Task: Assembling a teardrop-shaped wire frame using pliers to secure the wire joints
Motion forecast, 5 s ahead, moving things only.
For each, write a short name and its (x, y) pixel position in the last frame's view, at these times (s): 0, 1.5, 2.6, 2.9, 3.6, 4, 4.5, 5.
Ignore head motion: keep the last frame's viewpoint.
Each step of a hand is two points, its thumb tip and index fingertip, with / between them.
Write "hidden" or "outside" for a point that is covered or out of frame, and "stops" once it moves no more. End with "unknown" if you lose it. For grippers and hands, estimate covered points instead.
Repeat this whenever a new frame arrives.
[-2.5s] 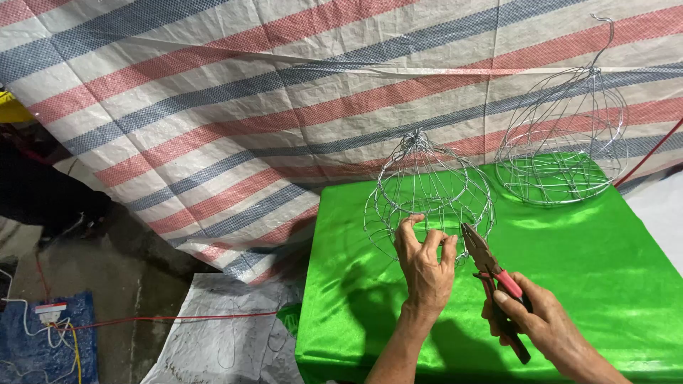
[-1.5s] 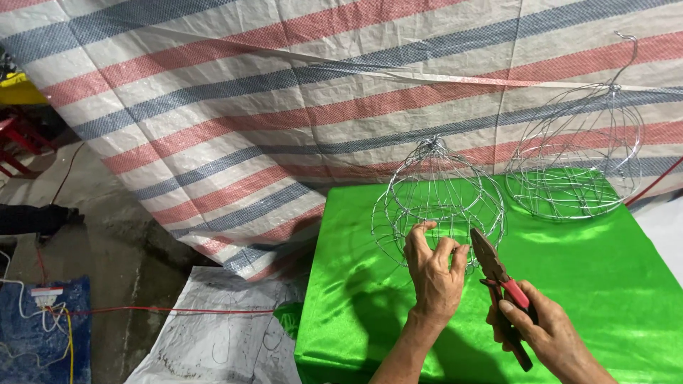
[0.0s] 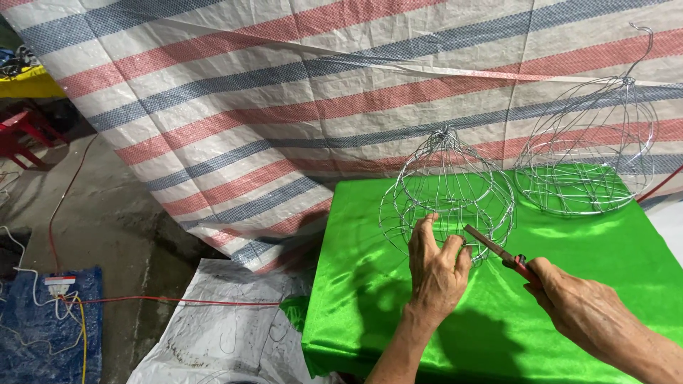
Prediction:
red and black pliers: (514, 262) (530, 259) (514, 273) (508, 272) (510, 260) (504, 261) stops
left hand: (466, 245)/(458, 244) (462, 237)/(452, 219) (460, 246)/(473, 241) (459, 244)/(480, 233) stops
right hand: (529, 291)/(543, 289) (543, 286)/(548, 281) (530, 295)/(516, 296) (528, 290)/(511, 295) (528, 277)/(517, 288) (527, 276)/(509, 281) (530, 275)/(513, 287) (527, 269)/(509, 277)

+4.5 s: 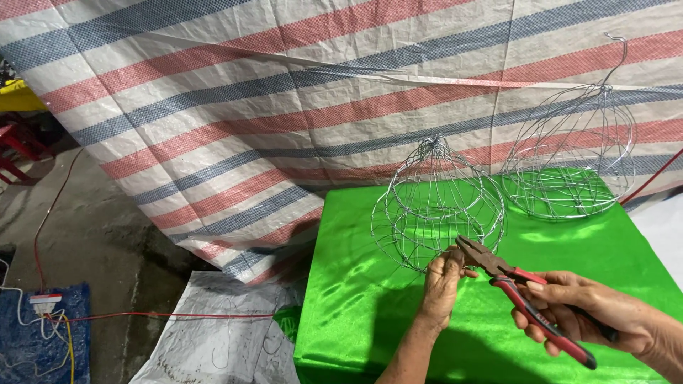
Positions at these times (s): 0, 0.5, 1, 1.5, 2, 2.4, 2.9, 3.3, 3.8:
red and black pliers: (506, 276) (501, 273) (502, 274) (504, 277) (513, 282) (512, 293) (498, 294) (488, 276) (482, 273)
left hand: (461, 257)/(471, 255) (461, 257)/(474, 252) (461, 254)/(476, 248) (457, 253)/(473, 250) (460, 256)/(476, 252) (453, 275)/(460, 260) (424, 258)/(422, 246) (432, 256)/(432, 242) (437, 253)/(429, 240)
right hand: (528, 290)/(512, 302) (525, 283)/(507, 292) (522, 285)/(511, 297) (529, 294)/(506, 296) (536, 301)/(517, 308) (538, 313)/(516, 314) (523, 316)/(503, 318) (514, 291)/(493, 291) (507, 287)/(485, 289)

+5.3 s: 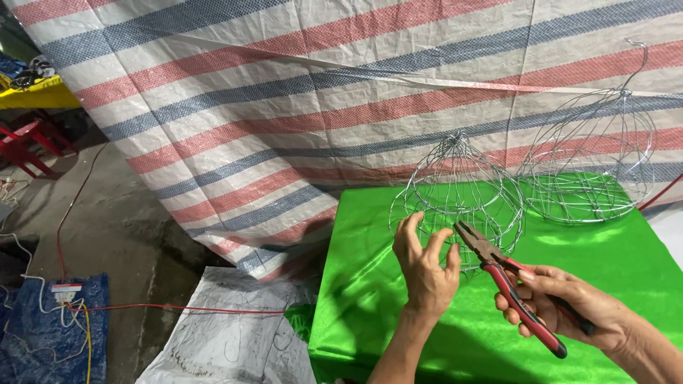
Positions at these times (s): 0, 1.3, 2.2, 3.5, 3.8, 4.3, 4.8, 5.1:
red and black pliers: (495, 261) (503, 277) (496, 243) (501, 257) (484, 260) (500, 267) (510, 265) (491, 271)
teardrop wire frame without hook: (457, 205) (457, 206) (458, 212) (461, 210) (464, 212) (460, 209) (446, 216) (451, 215)
left hand: (454, 245)/(448, 233) (448, 243)/(447, 242) (443, 226)/(442, 235) (413, 221)/(414, 216) (423, 212)/(430, 218) (407, 210)/(411, 217) (426, 231)/(429, 235) (427, 227)/(428, 235)
right hand: (523, 277)/(492, 272) (524, 295)/(505, 298) (509, 270)/(524, 264) (512, 282)/(503, 281) (493, 282)/(482, 282) (518, 292)/(499, 292) (527, 290)/(508, 287) (506, 292)/(490, 293)

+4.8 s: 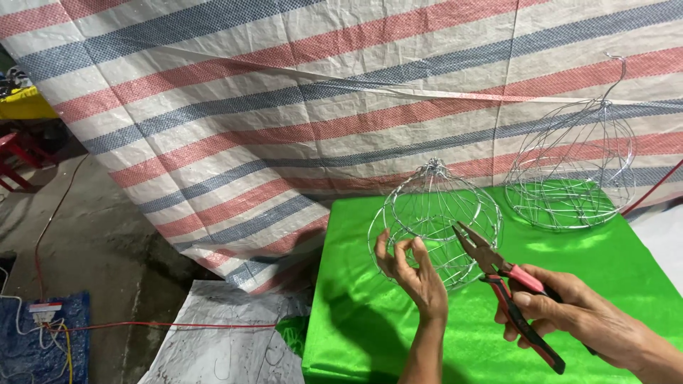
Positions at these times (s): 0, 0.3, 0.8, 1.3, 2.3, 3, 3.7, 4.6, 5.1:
red and black pliers: (499, 273) (481, 279) (477, 268) (474, 276) (479, 266) (475, 261) (478, 260) (468, 261) (477, 260)
left hand: (416, 241)/(419, 245) (417, 237)/(419, 244) (425, 235)/(414, 242) (422, 234)/(406, 231) (423, 230)/(408, 213) (424, 227)/(410, 206) (424, 227)/(411, 206) (423, 227)/(411, 208) (428, 227)/(414, 206)
right hand: (517, 298)/(498, 295) (496, 301)/(481, 301) (491, 290)/(475, 294) (489, 296)/(474, 297) (499, 287)/(478, 285) (496, 283)/(475, 278) (496, 278)/(478, 276) (485, 275)/(466, 276) (494, 276)/(478, 275)

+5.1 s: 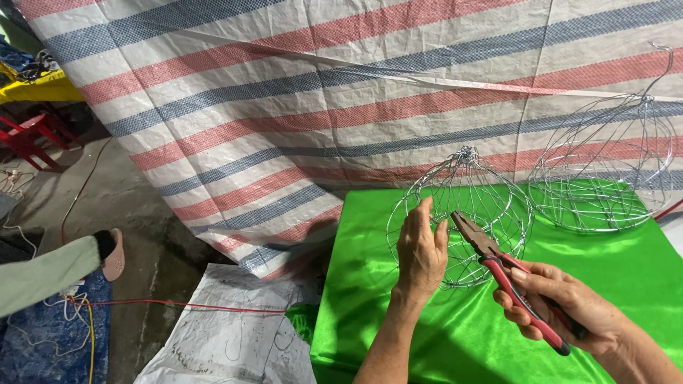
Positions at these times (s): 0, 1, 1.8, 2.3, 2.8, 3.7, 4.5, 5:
red and black pliers: (495, 258) (502, 246) (500, 234) (505, 245) (495, 246) (493, 244) (517, 257) (525, 286)
left hand: (444, 221)/(431, 199) (440, 227)/(454, 217) (465, 224)/(454, 225) (467, 225)/(456, 225) (464, 224)/(455, 224) (467, 224)/(456, 226) (456, 230)/(457, 223) (439, 237)/(439, 230)
right hand: (513, 276)/(494, 274) (529, 267)/(502, 262) (517, 250)/(494, 248) (529, 257)/(505, 260) (525, 265)/(492, 257) (518, 259)/(489, 259) (547, 277)/(515, 272) (539, 318)/(524, 312)

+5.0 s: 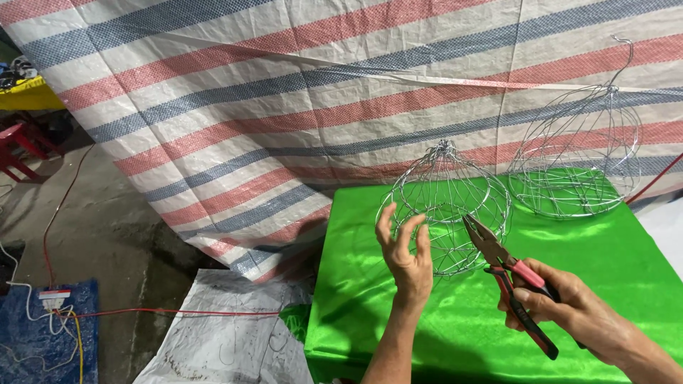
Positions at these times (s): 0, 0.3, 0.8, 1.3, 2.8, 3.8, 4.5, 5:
red and black pliers: (505, 266) (508, 267) (541, 200) (537, 181) (510, 272) (496, 256) stops
teardrop wire frame without hook: (444, 210) (444, 210) (449, 214) (446, 202) (459, 198) (462, 192) (468, 197) (470, 198)
left hand: (423, 224)/(422, 217) (399, 229)/(393, 222) (387, 202)/(404, 214) (394, 201)/(403, 213) (440, 225)/(423, 218) (452, 232)/(424, 222) (460, 219)/(451, 234) (462, 220)/(450, 237)
right hand: (518, 295)/(505, 291) (517, 294)/(502, 276) (537, 225)/(535, 211) (531, 208)/(530, 198) (528, 300)/(507, 290) (514, 277)/(493, 270) stops

